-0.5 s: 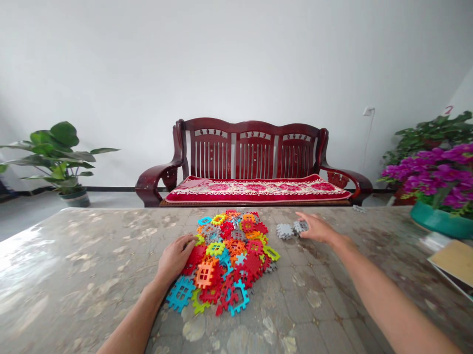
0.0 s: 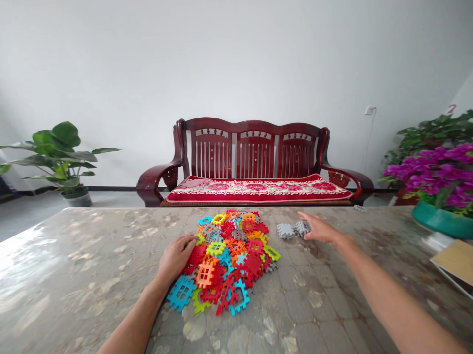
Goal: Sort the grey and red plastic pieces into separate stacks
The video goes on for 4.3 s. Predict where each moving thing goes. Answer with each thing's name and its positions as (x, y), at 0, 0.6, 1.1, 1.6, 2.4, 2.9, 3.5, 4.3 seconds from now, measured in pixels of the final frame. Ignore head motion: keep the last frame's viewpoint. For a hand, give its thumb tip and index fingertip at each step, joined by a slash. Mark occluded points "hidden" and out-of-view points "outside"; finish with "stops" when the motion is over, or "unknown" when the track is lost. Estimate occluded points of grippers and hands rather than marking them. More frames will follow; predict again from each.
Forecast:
grey square frame piece: (237, 222) (237, 222) (237, 222) (237, 222) (235, 223) (261, 213) (296, 257) (297, 255)
right hand: (307, 237)/(297, 213) (305, 237)/(292, 215) (300, 230)/(288, 211) (247, 226)/(241, 218) (234, 230)/(226, 217) (263, 213)/(257, 209) (298, 237)/(292, 237) (300, 261)/(290, 244)

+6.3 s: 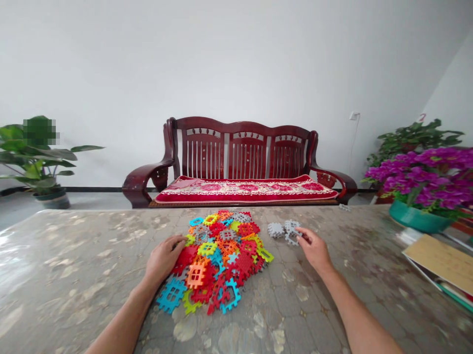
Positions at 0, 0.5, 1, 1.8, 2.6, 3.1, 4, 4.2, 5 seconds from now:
grey square frame piece: (292, 237) (296, 220) (291, 224) stops
red solid square piece: (245, 262) (245, 262) (245, 262) (245, 262) (245, 261) (257, 237) (235, 237) stops
orange window piece: (197, 273) (197, 273) (197, 273) (197, 273) (197, 273) (197, 273) (172, 271) (165, 271) (160, 270)
lime green window piece: (207, 249) (207, 249) (207, 249) (207, 249) (207, 249) (209, 248) (184, 239) (179, 237) (179, 237)
left hand: (183, 241)/(187, 240) (183, 241)/(187, 240) (183, 241)/(187, 240) (183, 241)/(187, 240) (183, 240)/(188, 239) (203, 243)/(207, 236) (185, 250)/(199, 238) (215, 253)/(222, 237) (214, 289)/(235, 268)
right hand: (298, 236)/(294, 229) (301, 217)/(296, 214) (292, 235)/(289, 213) (296, 236)/(281, 216) (248, 272)/(236, 247) (259, 248)/(256, 224) (243, 243)/(248, 218) (255, 241)/(252, 225) (253, 253)/(250, 249)

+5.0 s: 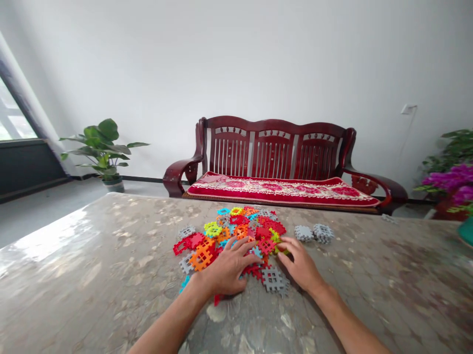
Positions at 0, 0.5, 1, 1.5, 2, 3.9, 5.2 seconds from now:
grey window piece: (186, 232) (186, 232) (185, 228) (187, 227) (195, 225) (283, 243) (323, 231)
left hand: (242, 280)/(262, 265) (217, 244)/(228, 239) (182, 231)/(186, 226) (183, 221)/(182, 229) (193, 226)/(192, 226) unknown
right hand: (280, 253)/(277, 248) (285, 249)/(280, 245) (285, 249)/(279, 247) (286, 251)/(279, 250) (287, 251)/(279, 250) (278, 252)/(275, 231) (326, 236)/(318, 212)

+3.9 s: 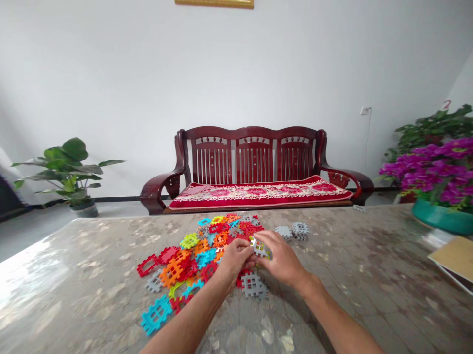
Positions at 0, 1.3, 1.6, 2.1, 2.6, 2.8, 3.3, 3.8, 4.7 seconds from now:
grey window piece: (258, 247) (300, 228) stops
grey window piece: hidden hidden hidden (244, 228) hidden hidden hidden hidden (278, 252)
right hand: (256, 257)/(252, 236) (304, 233)/(296, 211) (270, 228)/(263, 217) (243, 234)/(240, 237) (242, 221)/(242, 219) (242, 223)/(242, 221) (241, 226)/(242, 223) (241, 225)/(240, 223) (272, 242)/(278, 244)

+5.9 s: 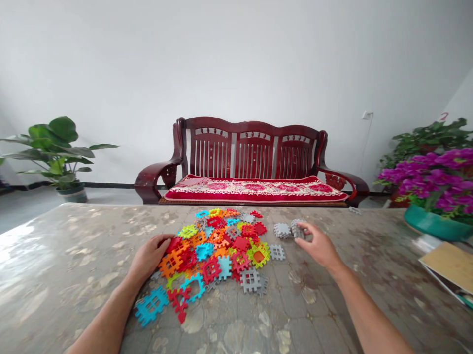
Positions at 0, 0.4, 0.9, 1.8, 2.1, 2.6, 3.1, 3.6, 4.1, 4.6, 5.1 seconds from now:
grey window piece: (277, 252) (277, 252) (277, 252) (283, 246) (299, 222) stops
grey lattice piece: (298, 232) (302, 221) (302, 223) (300, 223) hidden hidden hidden hidden hidden hidden hidden
grey window piece: (251, 280) (251, 280) (251, 280) (251, 280) (251, 280) (251, 280) (251, 280) (251, 280) (250, 280) (285, 251) (289, 249)
right hand: (298, 239)/(296, 225) (302, 225)/(302, 210) (299, 228)/(301, 212) (286, 253)/(282, 235) (302, 225)/(302, 209) (301, 227)/(299, 204) (301, 234)/(291, 207) (271, 266)/(263, 254) (256, 294)/(246, 269) (296, 258)/(279, 238) (289, 256)/(290, 244)

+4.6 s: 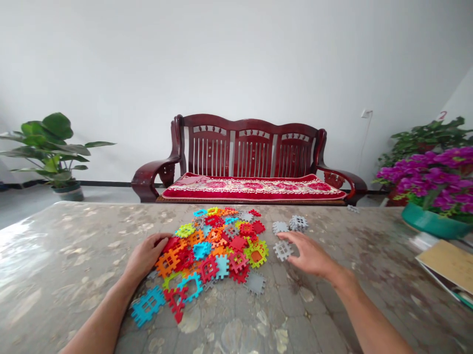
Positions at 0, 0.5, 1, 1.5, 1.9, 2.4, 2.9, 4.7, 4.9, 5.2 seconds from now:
grey window piece: (299, 221) (299, 221) (299, 221) (299, 221) (299, 221) (299, 221) (299, 223) (290, 212) stops
right hand: (294, 257)/(277, 237) (287, 255)/(288, 243) (289, 251)/(289, 239) (290, 256)/(284, 239) (291, 250)/(292, 238) (303, 240)/(311, 228) (298, 234)/(302, 219) unknown

